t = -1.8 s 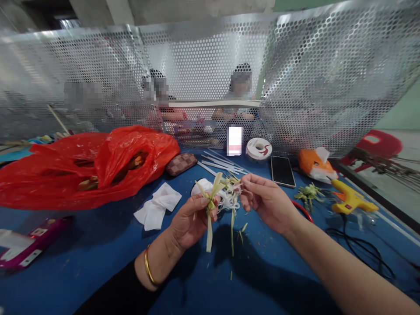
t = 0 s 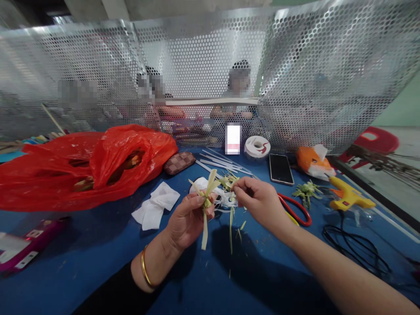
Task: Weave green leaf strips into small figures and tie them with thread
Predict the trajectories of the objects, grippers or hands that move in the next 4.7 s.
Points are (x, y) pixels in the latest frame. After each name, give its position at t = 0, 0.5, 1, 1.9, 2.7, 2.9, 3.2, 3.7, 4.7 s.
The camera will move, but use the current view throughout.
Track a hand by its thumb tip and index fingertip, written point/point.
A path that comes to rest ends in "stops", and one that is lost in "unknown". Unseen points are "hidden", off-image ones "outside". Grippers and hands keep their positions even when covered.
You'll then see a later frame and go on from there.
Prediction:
woven green leaf figure: (207, 201) (208, 201) (202, 195) (201, 195) (202, 195) (205, 196) (211, 203) (214, 207) (205, 202)
red and yellow scissors: (290, 207) (290, 207) (290, 207) (282, 205) (283, 277) (281, 275) (280, 272) (286, 271) (290, 249)
length of white thread: (225, 195) (223, 197) (230, 182) hidden hidden hidden hidden hidden (224, 222)
left hand: (207, 199)/(210, 197) (207, 199)/(211, 197) (202, 195)/(204, 192) (200, 193)/(203, 191) (201, 192)/(203, 190) (202, 194)/(206, 193) (209, 200)/(212, 196) (213, 205)/(218, 205) (204, 198)/(205, 199)
right hand: (235, 190)/(234, 197) (227, 195)/(232, 204) (241, 178)/(240, 182) (287, 207)/(284, 197) (277, 218)/(238, 252) (269, 217)/(233, 249) (266, 213)/(231, 240) (265, 210)/(234, 233) (267, 215)/(247, 213)

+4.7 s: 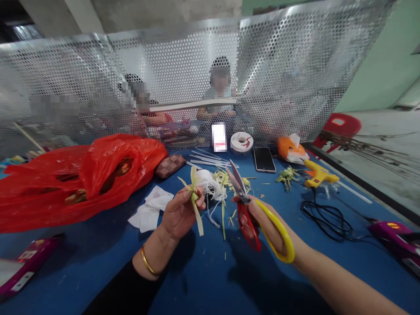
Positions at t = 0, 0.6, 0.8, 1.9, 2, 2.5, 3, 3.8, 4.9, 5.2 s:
woven green leaf figure: (194, 196) (177, 192) (167, 189) (160, 184) (161, 184) (161, 186) (162, 188) (193, 204) (232, 223) (229, 220)
red and yellow scissors: (255, 215) (264, 199) (260, 205) (245, 213) (249, 218) (233, 219) (219, 211) (266, 208) (291, 202) (291, 202)
length of white thread: (213, 210) (200, 211) (198, 210) (182, 186) (182, 187) (183, 188) hidden hidden hidden hidden
left hand: (193, 193)/(194, 193) (175, 190)/(176, 188) (166, 185)/(166, 185) (158, 182)/(157, 180) (158, 183)/(158, 180) (159, 184)/(159, 181) (159, 185)/(160, 182) (193, 200)/(196, 199) (232, 218)/(237, 220) (229, 216)/(234, 216)
right hand: (247, 198)/(234, 201) (263, 199)/(267, 193) (246, 199)/(244, 192) (242, 186)/(227, 213) (246, 190)/(231, 217) (226, 194)/(213, 217) (207, 191)/(203, 209) (253, 201)/(255, 196) (242, 208)/(246, 216) (244, 204)/(240, 204)

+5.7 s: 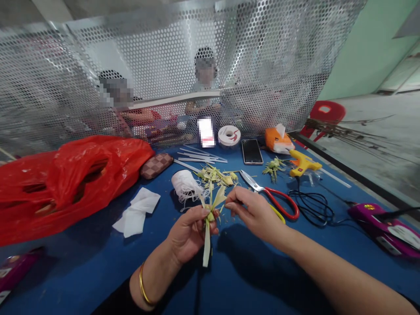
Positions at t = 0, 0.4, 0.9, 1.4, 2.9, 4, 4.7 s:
woven green leaf figure: (211, 215) (210, 211) (210, 208) hidden (168, 193) (183, 198) (209, 215)
red and yellow scissors: (270, 195) (270, 195) (270, 195) (260, 194) (239, 229) (252, 203) (247, 200)
right hand: (228, 204)/(230, 211) (234, 197)/(232, 202) (234, 203)/(226, 206) (257, 200)/(255, 194) (240, 192)/(217, 226) (235, 193)/(231, 198) (242, 200)/(241, 194)

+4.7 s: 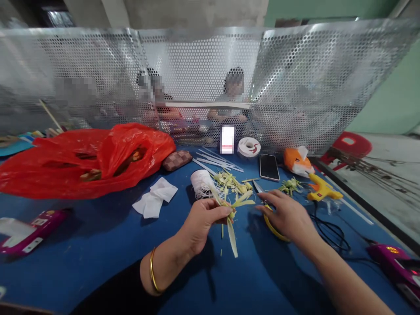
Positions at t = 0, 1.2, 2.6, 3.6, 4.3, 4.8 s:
woven green leaf figure: (231, 213) (239, 220) (239, 220) (232, 215) (227, 210) (228, 210)
red and yellow scissors: (268, 208) (277, 208) stops
left hand: (233, 209)/(232, 208) (240, 217)/(240, 220) (242, 219)/(243, 218) (235, 214)/(237, 217) (227, 207)/(230, 209) (228, 207)/(229, 208)
right hand: (258, 208)/(258, 203) (244, 213)/(240, 217) (239, 211)/(242, 218) (239, 217)/(232, 209) (258, 193)/(254, 203) (270, 188)/(265, 196)

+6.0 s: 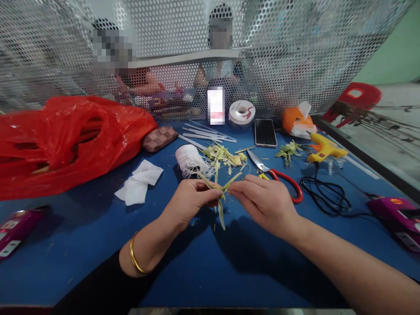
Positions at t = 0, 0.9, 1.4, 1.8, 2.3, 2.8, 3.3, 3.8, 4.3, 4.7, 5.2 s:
woven green leaf figure: (221, 192) (223, 187) (222, 188) (224, 197) (232, 203) (222, 186) (224, 186) (225, 188) (231, 206) (234, 208) (219, 186)
left hand: (226, 194)/(225, 192) (224, 188)/(224, 185) (223, 189)/(223, 187) (225, 203)/(230, 205) (233, 203)/(235, 203) (223, 189)/(224, 186) (225, 191)/(225, 189) (223, 193)/(224, 190) (232, 213)/(232, 213) (235, 209)/(237, 210) (222, 187)/(218, 184)
right hand: (235, 190)/(228, 193) (229, 188)/(233, 198) (235, 201)/(229, 207) (235, 197)/(230, 203) (227, 193)/(236, 197) (227, 205)/(225, 214) (227, 212)/(229, 226) (227, 215)/(228, 230) (233, 186)/(236, 197) (229, 188)/(234, 197) (231, 200)/(229, 211)

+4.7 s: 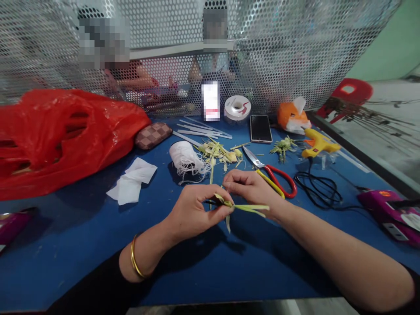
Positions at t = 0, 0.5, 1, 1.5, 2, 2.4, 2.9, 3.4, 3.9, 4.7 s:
woven green leaf figure: (229, 205) (213, 183) (216, 183) (222, 199) (224, 194) (210, 181) (215, 182) (217, 182) (218, 185) (214, 187)
left hand: (229, 206)/(231, 206) (217, 184)/(213, 182) (216, 186)/(214, 184) (225, 203)/(224, 205) (226, 195)/(228, 185) (213, 181)/(213, 177) (216, 184)/(217, 182) (218, 184)/(219, 182) (218, 188)/(220, 187) (215, 181)/(224, 177)
right hand: (223, 185)/(229, 194) (225, 197)/(223, 208) (220, 206)/(221, 220) (230, 187)/(230, 199) (224, 184)/(230, 193) (226, 192)/(225, 203) (225, 193)/(229, 205) (226, 190)/(234, 202) (221, 196)/(229, 208) (218, 192)/(214, 192)

